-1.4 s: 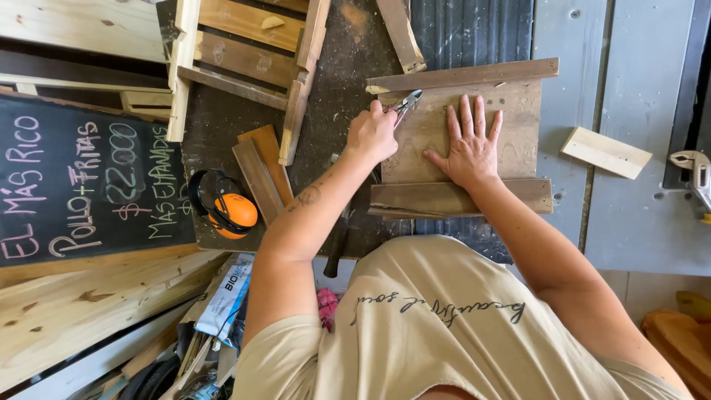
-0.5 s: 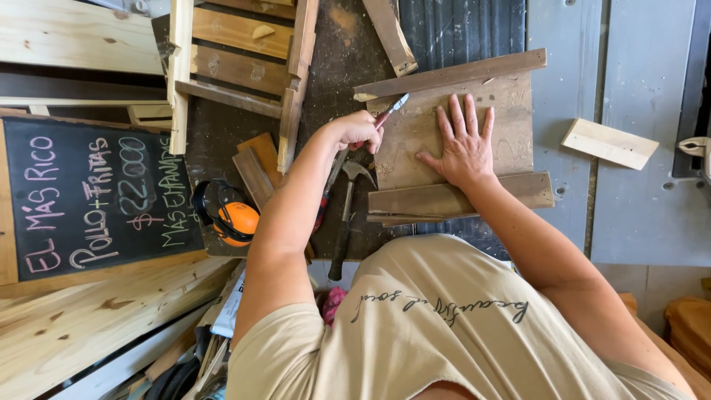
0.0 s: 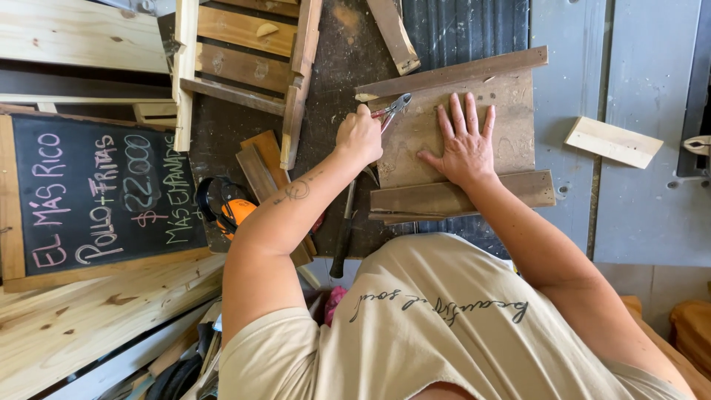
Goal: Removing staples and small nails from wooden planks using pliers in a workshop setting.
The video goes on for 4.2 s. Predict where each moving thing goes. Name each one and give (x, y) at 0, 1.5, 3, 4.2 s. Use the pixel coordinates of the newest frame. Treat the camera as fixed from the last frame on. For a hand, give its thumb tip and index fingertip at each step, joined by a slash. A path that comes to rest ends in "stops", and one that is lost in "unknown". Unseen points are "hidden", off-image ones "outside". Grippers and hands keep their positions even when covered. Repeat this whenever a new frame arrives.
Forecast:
left hand: (374, 138)/(366, 131) (377, 116)/(370, 117) (382, 114)/(394, 113) (366, 132)/(372, 128)

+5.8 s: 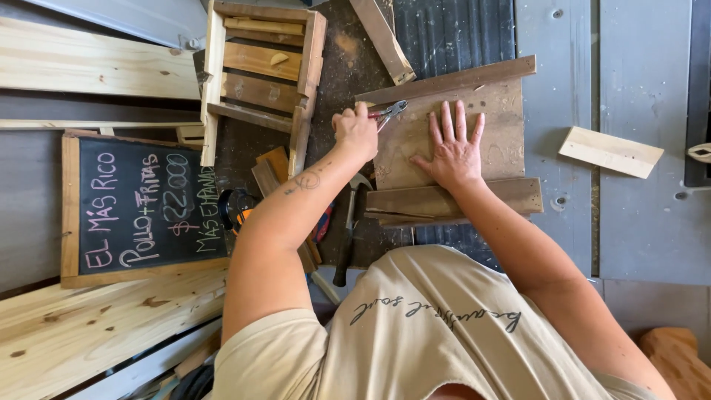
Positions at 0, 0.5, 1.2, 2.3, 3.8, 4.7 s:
red-handled cutting pliers: (387, 112) (391, 113) (387, 118) (402, 166) (373, 113) (362, 118)
left hand: (367, 136)/(365, 130) (372, 137)/(366, 134) (366, 143)/(367, 136) (386, 191)/(388, 187) (354, 132)/(353, 132) (341, 134)/(342, 133)
right hand: (410, 162)/(431, 113) (409, 160)/(432, 113) (410, 162)/(430, 115) (431, 136)/(424, 136) (400, 147)/(397, 131) (401, 150)/(399, 132)

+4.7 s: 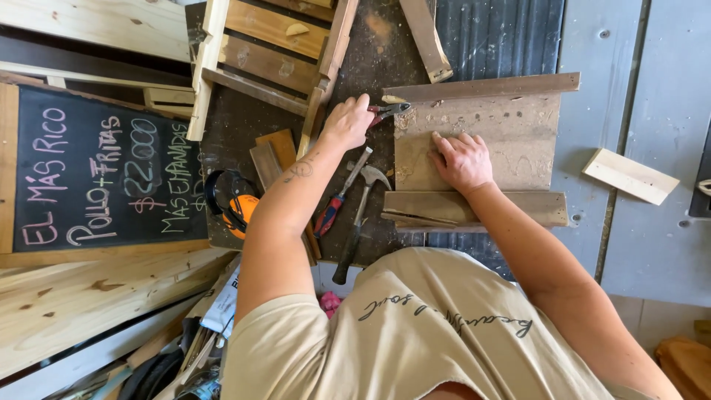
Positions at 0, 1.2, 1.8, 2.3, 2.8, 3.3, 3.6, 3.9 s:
left hand: (360, 125)/(361, 125) (363, 129)/(368, 126) (368, 127)/(381, 124) (362, 121)/(367, 120) (367, 115)/(363, 118) (364, 126)/(359, 116) (364, 128)/(359, 125) (387, 116)/(384, 119)

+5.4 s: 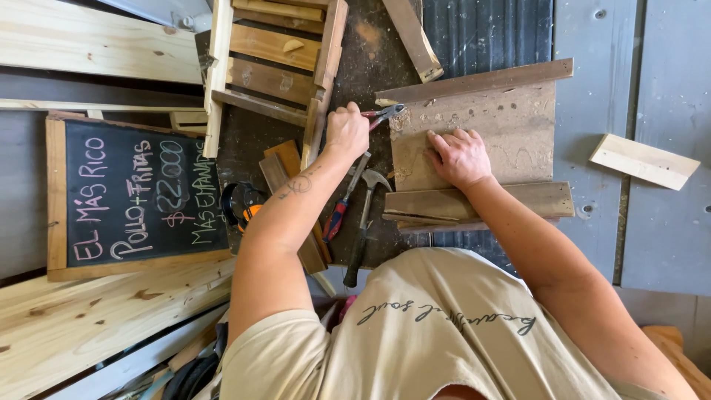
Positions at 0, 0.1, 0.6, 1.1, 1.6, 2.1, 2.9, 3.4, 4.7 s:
red-handled cutting pliers: (381, 114) (382, 113) (482, 95) (439, 161) (454, 110) (458, 109) (464, 103) (476, 96) hidden
left hand: (359, 130)/(353, 126) (362, 130)/(357, 126) (451, 111)/(443, 121) (415, 180)/(413, 175) (446, 133)/(433, 128) (443, 132)/(435, 128) (444, 125)/(434, 119) (442, 114)/(442, 111) (459, 104)/(451, 99)
right hand: (429, 151)/(429, 134) (429, 149)/(429, 133) (456, 135)/(453, 137) (495, 129)/(478, 142) (477, 144)/(489, 142) (476, 145)/(488, 143) (462, 159)/(485, 143) (461, 155)/(478, 145) (458, 158)/(478, 143)

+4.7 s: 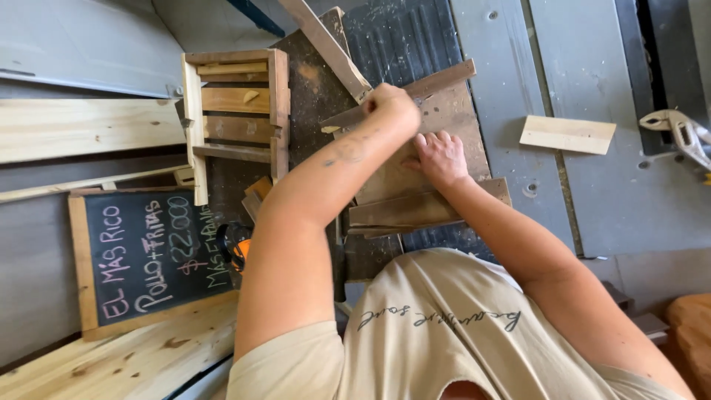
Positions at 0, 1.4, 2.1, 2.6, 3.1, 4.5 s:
red-handled cutting pliers: hidden (409, 162) (413, 114) (438, 96) (442, 91) (457, 90)
left hand: (396, 116)/(390, 113) (390, 185)/(389, 184) (404, 136)/(399, 131) (429, 120)/(422, 114) (424, 123)/(418, 113) (433, 118)/(430, 103)
right hand: (409, 163)/(422, 146) (422, 142)/(423, 143) (418, 156)/(429, 154) (424, 161)/(424, 156) (408, 182)/(416, 147) (405, 176)/(415, 143)

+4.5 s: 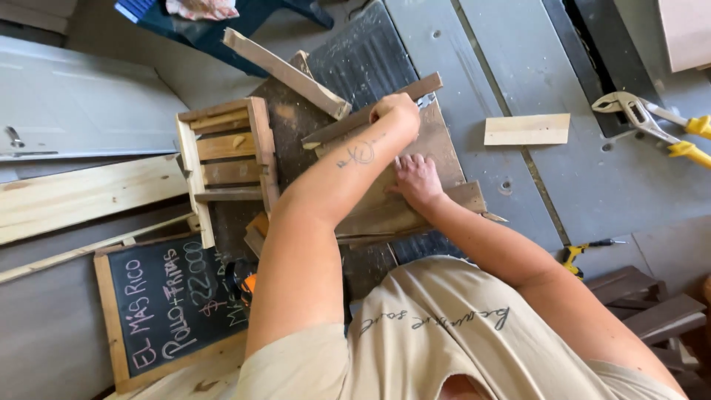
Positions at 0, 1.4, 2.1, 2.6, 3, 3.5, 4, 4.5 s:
red-handled cutting pliers: (422, 102) (418, 104) (424, 98) (407, 112) (408, 110) (409, 108) (456, 100) (406, 212)
left hand: (406, 133)/(401, 119) (402, 131)/(396, 119) (412, 134)/(400, 118) (389, 136)/(382, 127) (412, 133)/(406, 126) (394, 133)/(384, 124) (428, 145)/(420, 147) (405, 245)/(399, 243)
right hand: (391, 191)/(395, 158) (391, 190)/(398, 160) (390, 188)/(399, 161) (392, 189)/(394, 158) (394, 193)/(398, 166) (391, 193)/(393, 157) (400, 156)/(400, 151) (419, 183)/(421, 191)

